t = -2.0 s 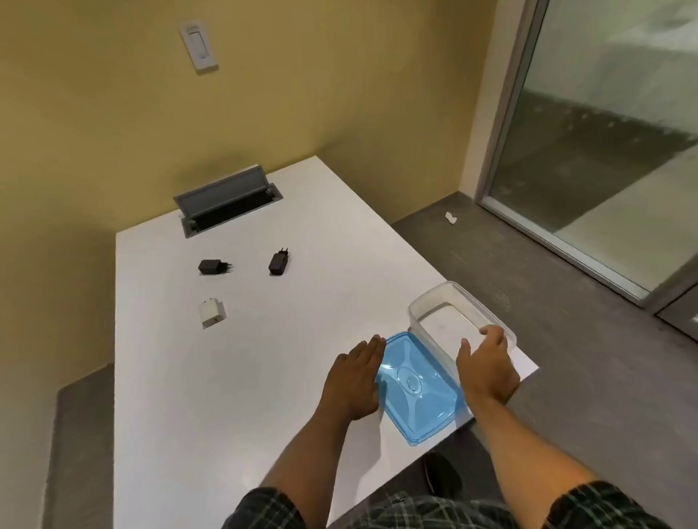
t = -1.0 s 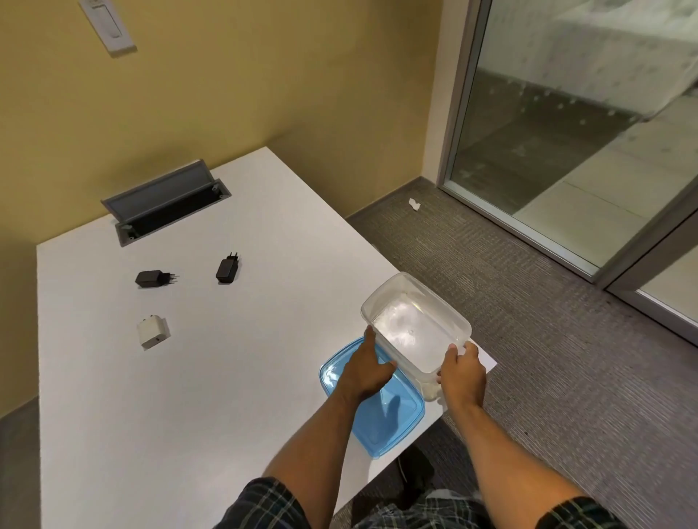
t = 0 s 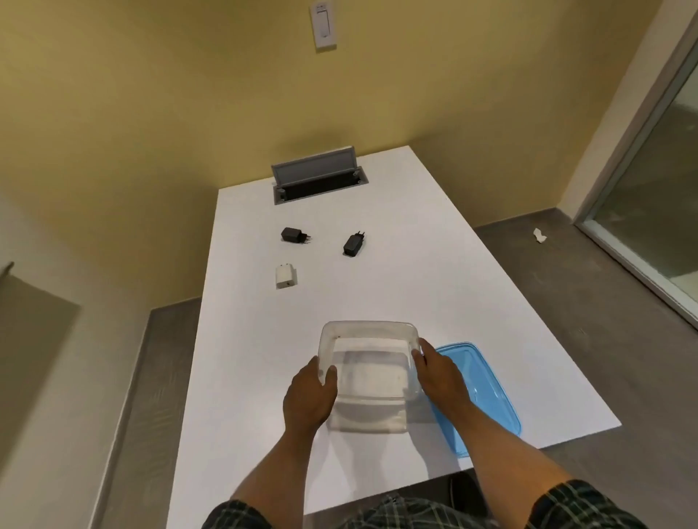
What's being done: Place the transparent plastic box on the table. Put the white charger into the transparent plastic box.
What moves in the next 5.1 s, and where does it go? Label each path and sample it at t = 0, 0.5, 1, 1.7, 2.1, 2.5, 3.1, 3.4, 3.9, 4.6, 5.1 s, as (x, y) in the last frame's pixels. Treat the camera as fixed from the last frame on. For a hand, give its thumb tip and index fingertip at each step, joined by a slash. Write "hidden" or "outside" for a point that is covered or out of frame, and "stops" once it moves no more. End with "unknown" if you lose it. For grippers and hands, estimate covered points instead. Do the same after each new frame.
transparent plastic box: (370, 362) (357, 390) (358, 393) (361, 409) stops
white charger: (285, 276) (285, 276) (285, 276) (285, 276) (285, 276) (285, 276) (284, 272) (283, 281) (296, 283) (345, 391) (338, 399)
left hand: (332, 366)/(326, 367) (303, 400)/(304, 388) (307, 389)/(299, 383) (283, 343)/(266, 334) (283, 333)/(264, 318) (277, 325)/(261, 312) (275, 325)/(260, 310) (275, 325)/(261, 311) (274, 348)/(263, 334) (293, 440)/(279, 421) (293, 436)/(276, 399)
right hand: (418, 349)/(418, 339) (398, 365)/(402, 365) (394, 362)/(401, 357) (353, 319)/(362, 316) (311, 299)/(321, 293) (290, 286)/(307, 273) (271, 278)/(279, 266) (279, 285)/(282, 274) (291, 290)/(291, 274) (336, 407)/(330, 380) (333, 408)/(329, 383)

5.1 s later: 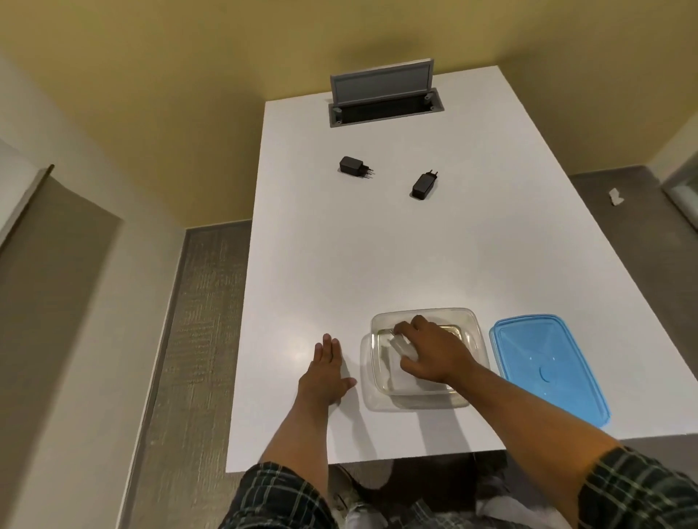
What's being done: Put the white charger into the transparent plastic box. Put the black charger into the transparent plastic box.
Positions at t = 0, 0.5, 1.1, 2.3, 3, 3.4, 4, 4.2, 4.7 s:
white charger: (402, 347) (395, 329) (398, 336) (401, 346) stops
black charger: (424, 184) (424, 184) (424, 184) (424, 184) (424, 184) (397, 106) (416, 121) (426, 127) (433, 272)
left hand: (353, 378)/(333, 338) (356, 354)/(334, 316) (348, 352)/(331, 328) (368, 256)/(358, 233) (372, 228)/(363, 211) (370, 228)/(363, 209) (367, 240)/(361, 224) (359, 260)/(350, 246) (350, 317)/(334, 305)
right hand: (404, 358)/(398, 331) (389, 331)/(400, 307) (399, 319)/(409, 318) (415, 250)/(431, 232) (401, 206)/(426, 162) (400, 204)/(417, 174) (417, 210)/(411, 193) (419, 218)/(418, 191) (428, 307)/(423, 276)

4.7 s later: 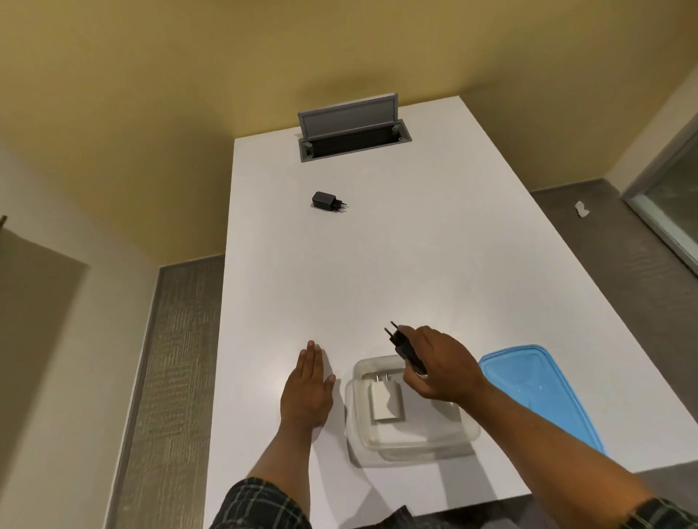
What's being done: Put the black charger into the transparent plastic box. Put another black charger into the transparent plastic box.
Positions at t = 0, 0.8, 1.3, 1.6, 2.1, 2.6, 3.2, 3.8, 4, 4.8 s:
black charger: (407, 349) (407, 394) (408, 392) (411, 387) (411, 386) (419, 396) stops
left hand: (331, 372)/(314, 357) (337, 408)/(325, 374) (336, 411)/(324, 375) (336, 408)/(326, 374) (321, 388)/(323, 384) (328, 347)/(315, 325) (320, 303)/(312, 287) (312, 267)/(304, 252) stops
right hand: (410, 362)/(403, 329) (405, 396)/(420, 367) (407, 400)/(415, 382) (408, 402)/(417, 382) (400, 382)/(422, 391) (376, 317)/(395, 328) (362, 267)/(354, 260) (333, 229)/(331, 201) (332, 221)/(325, 192) (332, 218)/(340, 215)

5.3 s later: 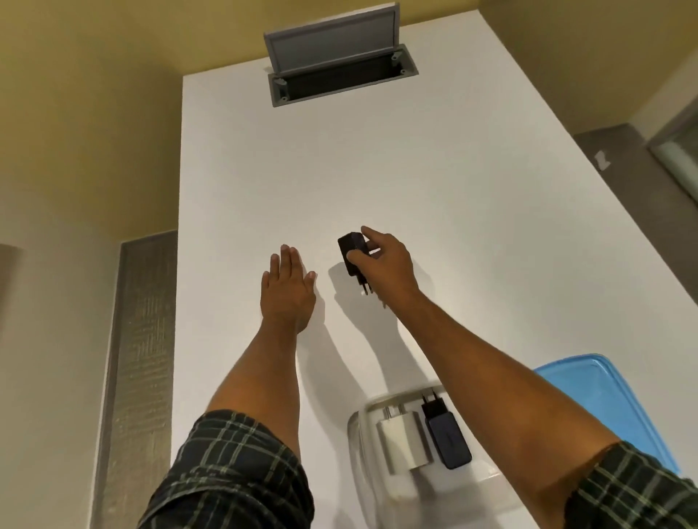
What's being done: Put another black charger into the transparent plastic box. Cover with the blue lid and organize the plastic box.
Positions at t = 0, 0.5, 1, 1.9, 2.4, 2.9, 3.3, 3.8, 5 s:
black charger: (356, 254) (381, 307) (428, 426) (471, 404) (476, 418) (479, 417) (479, 433) (478, 430) (487, 433)
left hand: (308, 277)/(290, 255) (320, 351)/(300, 324) (333, 442)/(305, 409) (342, 447)/(318, 421) (344, 451)/(324, 420) (349, 453)/(329, 418) (343, 452)/(319, 421) (334, 444)/(324, 438) (615, 526)/(580, 492)
right hand: (356, 254)/(365, 229) (381, 298)/(375, 284) (439, 469)/(419, 416) (483, 443)/(471, 441) (499, 459)/(483, 457) (506, 456)/(476, 455) (500, 453)/(463, 416) (498, 452)/(470, 425) (682, 479)/(683, 458)

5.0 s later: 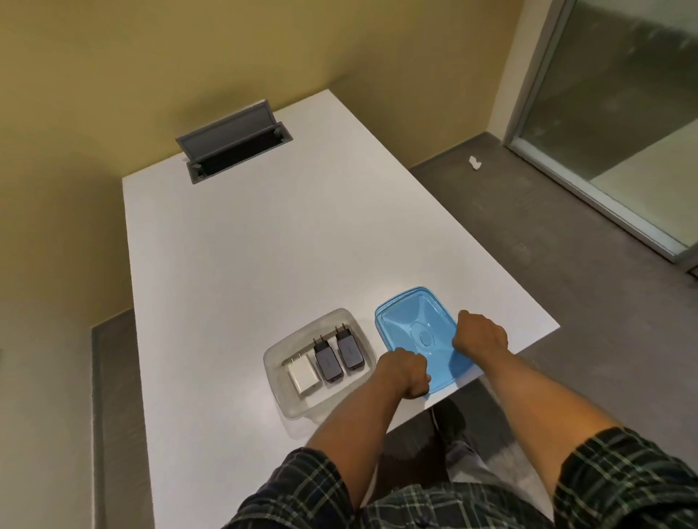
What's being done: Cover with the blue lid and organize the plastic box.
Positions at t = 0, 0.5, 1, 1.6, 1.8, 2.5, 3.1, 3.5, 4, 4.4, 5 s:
blue plastic lid: (423, 336) (409, 304) (336, 287) (308, 348) (320, 356) (322, 357) stops
left hand: (425, 377)/(413, 369) (431, 347)/(418, 315) (283, 275)/(297, 288) (257, 374)/(255, 355) (276, 380)/(267, 359) (290, 391)/(258, 356) (271, 366)/(265, 365) (268, 359)/(269, 372) (267, 366)/(262, 377) (267, 365)/(261, 375) (294, 399)/(261, 355)
right hand: (461, 339)/(465, 329) (455, 308)/(448, 300) (384, 288)/(367, 282) (346, 323)/(344, 300) (345, 330)/(348, 306) (341, 329)/(343, 313) (337, 326)/(344, 308) (340, 327)/(344, 306) (338, 327)/(349, 315) (338, 324)/(357, 317) (338, 325)/(343, 310)

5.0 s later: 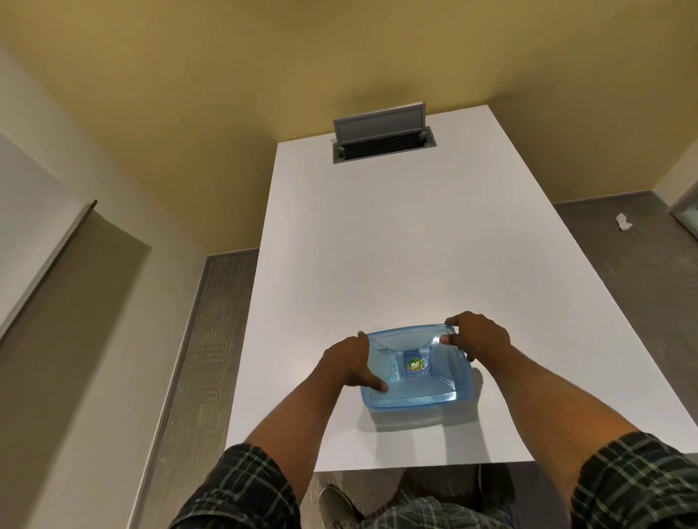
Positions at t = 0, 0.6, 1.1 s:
left hand: (381, 389)/(359, 336) (376, 411)/(360, 331) (378, 410)/(359, 326)
right hand: (441, 339)/(449, 326) (443, 343)/(447, 331) (462, 409)/(454, 322)

